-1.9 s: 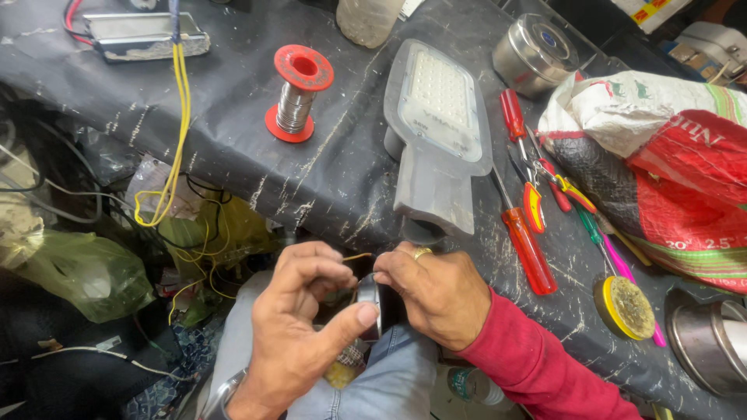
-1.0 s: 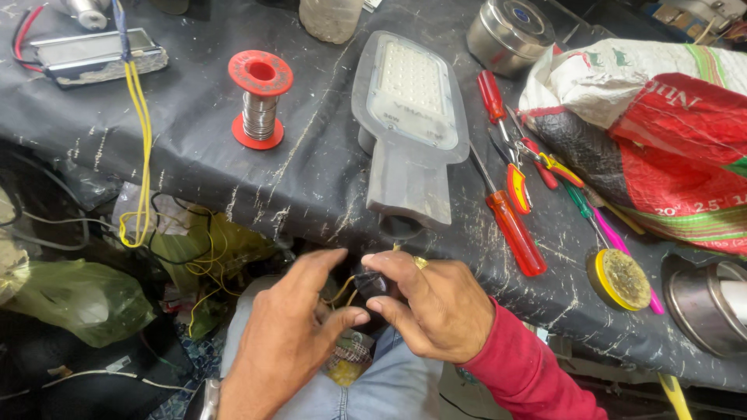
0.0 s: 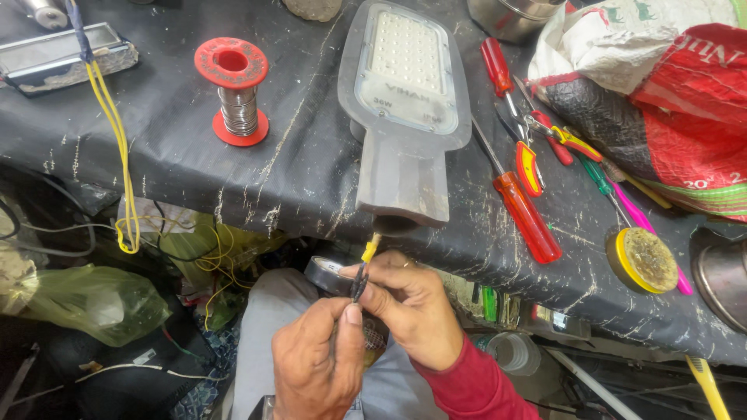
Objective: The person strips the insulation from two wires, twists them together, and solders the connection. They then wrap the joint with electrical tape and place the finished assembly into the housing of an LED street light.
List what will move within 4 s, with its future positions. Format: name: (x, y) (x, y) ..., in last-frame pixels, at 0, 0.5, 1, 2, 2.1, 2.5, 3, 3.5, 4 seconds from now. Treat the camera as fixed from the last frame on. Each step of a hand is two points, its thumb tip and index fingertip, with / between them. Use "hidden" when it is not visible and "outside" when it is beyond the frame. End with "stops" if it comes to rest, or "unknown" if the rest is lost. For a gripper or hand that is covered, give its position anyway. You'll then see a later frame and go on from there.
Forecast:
black electrical tape roll: (330, 276) (337, 273) (343, 269) (343, 267) (340, 263) (326, 259) (373, 291) (363, 292) (359, 293)
spliced yellow and brown wires: (361, 278) (380, 279) (366, 277) (349, 272) (354, 270) (353, 270) (373, 272) (362, 260) (346, 269)
left hand: (354, 308)/(353, 304) (352, 306)/(359, 301) (346, 305)/(349, 300) (340, 286)/(343, 314) (341, 294)/(352, 317) (339, 296)/(350, 311) (340, 290)/(358, 292) (329, 294)/(346, 317) (327, 295)/(333, 306)
right hand: (362, 292)/(352, 273) (370, 312)/(354, 262) (372, 291)/(363, 279) (362, 289)/(357, 274) (361, 285)/(352, 269) (366, 277)/(339, 254) (383, 299)/(341, 260) (393, 303)/(342, 247) (375, 293)/(362, 272)

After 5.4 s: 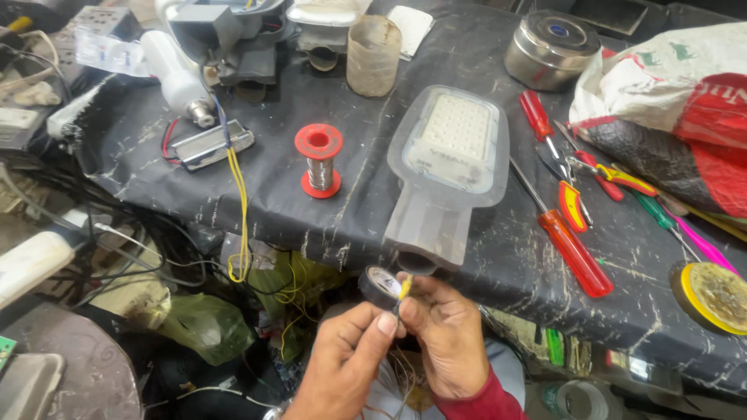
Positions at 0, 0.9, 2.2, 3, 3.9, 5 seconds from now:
black electrical tape roll: (381, 287) (376, 302) hidden (414, 330) (425, 334) (410, 327)
spliced yellow and brown wires: (400, 299) (390, 310) (402, 316) (406, 314) (412, 309) (395, 312)
left hand: (388, 326)/(399, 334) (383, 332)/(394, 339) (393, 332)/(392, 322) (388, 332)/(398, 314) (391, 322)/(404, 312) (389, 326)/(382, 307)
right hand: (407, 306)/(402, 276) (406, 331)/(400, 312) (413, 327)/(411, 324) (435, 327)/(381, 295) (435, 333)/(401, 301) (414, 341)/(413, 326)

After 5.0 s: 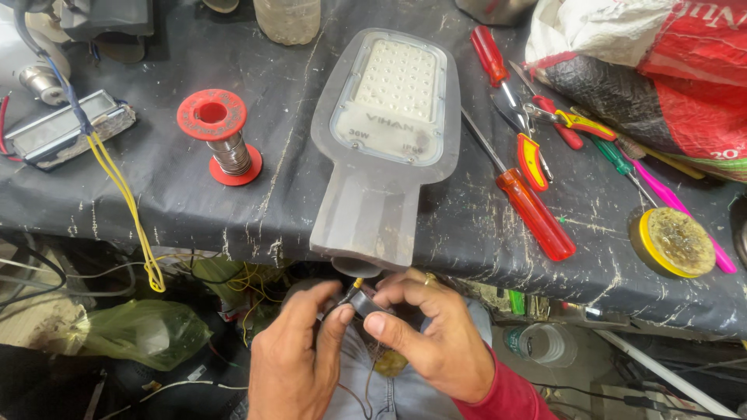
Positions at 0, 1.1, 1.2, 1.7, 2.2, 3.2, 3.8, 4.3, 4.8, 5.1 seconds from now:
black electrical tape roll: (369, 307) (315, 283) (315, 293) (346, 306) (319, 282) (315, 293) (367, 295) (383, 308) (387, 324) (382, 318)
spliced yellow and brown wires: (351, 293) (345, 301) (349, 309) (330, 305) (348, 298) (348, 307) (340, 301) (337, 344) (361, 322) (356, 344)
grey LED street light: (382, 146) (382, 146) (382, 146) (382, 146) (382, 146) (382, 146) (382, 146) (371, 158) (374, 154) (379, 155)
left hand: (346, 309)/(335, 289) (340, 311)/(350, 311) (342, 311)/(347, 301) (328, 314)/(322, 306) (341, 315)/(348, 312) (339, 319)/(350, 311) (320, 300)/(344, 300) (361, 271)/(366, 263) (368, 267)/(374, 273) (380, 291)/(376, 290)
right hand: (374, 324)/(373, 304) (356, 294)/(344, 283) (369, 293)/(340, 281) (357, 314)/(334, 288) (363, 296)/(353, 277) (354, 308)/(341, 278) (376, 309)/(363, 268) (377, 277)/(356, 285) (386, 282)/(359, 296) (396, 269)/(356, 289)

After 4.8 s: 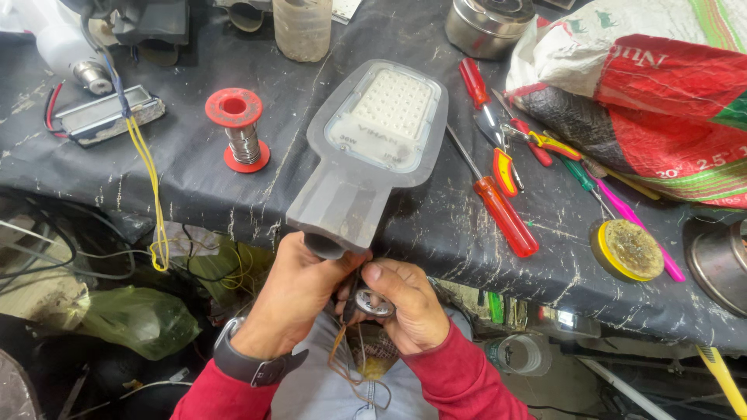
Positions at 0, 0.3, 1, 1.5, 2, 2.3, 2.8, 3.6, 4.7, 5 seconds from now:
black electrical tape roll: (373, 306) (370, 303) (376, 307) (358, 320) (395, 295) (397, 289) (379, 307) (364, 314) (378, 301) (395, 317)
spliced yellow and brown wires: (350, 297) (344, 316) (367, 300) (380, 311) (371, 303) (370, 316) (372, 314) hidden (375, 269) (379, 275)
left hand: (360, 249)/(365, 256) (369, 271)/(366, 272) (361, 263)/(369, 269) (371, 266)/(374, 262) (373, 261)/(366, 269) (382, 265)/(371, 273) (377, 268)/(372, 278) (386, 267)/(380, 265) (381, 273)/(385, 281) (381, 271)/(389, 285)
right hand: (375, 267)/(351, 280) (386, 259)/(349, 277) (378, 276)/(356, 281) (366, 293)/(354, 290) (346, 327)/(393, 286) (365, 295)/(388, 285) (392, 292)/(371, 301) (399, 295)/(389, 278) (378, 302)/(385, 313) (403, 307)/(406, 337)

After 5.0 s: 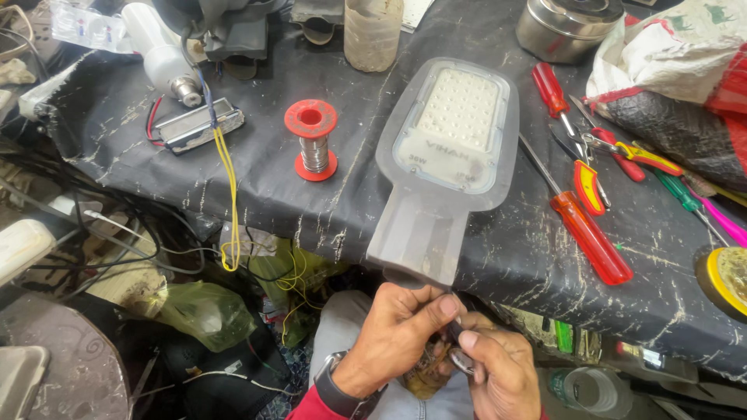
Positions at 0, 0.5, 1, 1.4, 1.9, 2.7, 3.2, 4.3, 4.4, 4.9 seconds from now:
black electrical tape roll: (462, 348) (469, 355) (435, 354) (443, 358) (455, 364) (486, 341) (493, 346) (455, 350) (470, 355) (477, 338)
spliced yellow and brown wires: (449, 303) (456, 345) (454, 340) (461, 341) (462, 329) (462, 311) (459, 317) (454, 298) (467, 305) (450, 318)
grey LED street light: (444, 168) (444, 168) (444, 168) (444, 168) (444, 168) (444, 168) (449, 166) (460, 172) stops
left hand: (453, 299)/(460, 314) (467, 322)/(470, 318) (455, 318)/(453, 316) (462, 313)/(455, 305) (473, 309)/(449, 313) (462, 323)/(461, 319) (465, 317)/(463, 327) (469, 315)/(465, 307) (473, 316)/(469, 312) (460, 340)/(459, 316)
right hand: (472, 338)/(474, 371) (476, 330)/(464, 331) (471, 316)/(438, 289) (469, 323)/(464, 303) (427, 344)/(453, 341) (467, 336)/(466, 333) (474, 334)/(465, 357) (473, 372)/(506, 332) (438, 385)/(497, 350) (488, 354)/(477, 328)

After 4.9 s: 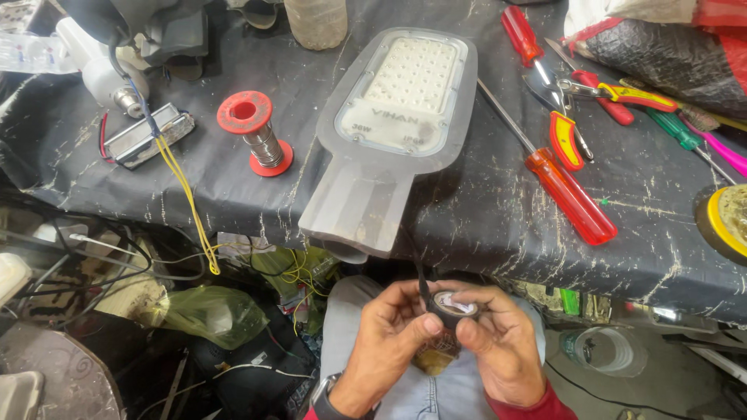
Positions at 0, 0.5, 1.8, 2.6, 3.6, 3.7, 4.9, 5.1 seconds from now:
black electrical tape roll: (453, 310) (431, 302) (418, 332) (433, 310) hidden hidden (617, 214) (617, 214)
spliced yellow and brown wires: (425, 293) (409, 299) (417, 298) (420, 292) hidden hidden (363, 305) (362, 313)
left hand: (435, 315)/(435, 290) (406, 324)/(416, 331) (396, 332)/(413, 346) (416, 307)/(413, 308) (425, 291)/(407, 288) (427, 295)/(405, 289) (365, 313)/(355, 304) (378, 315)/(362, 306)
right hand: (465, 325)/(454, 299) (433, 329)/(430, 308) (419, 352)/(402, 293) (424, 328)/(416, 304) (436, 334)/(434, 307) (442, 341)/(435, 311) (385, 305)/(361, 287) (387, 304)/(364, 289)

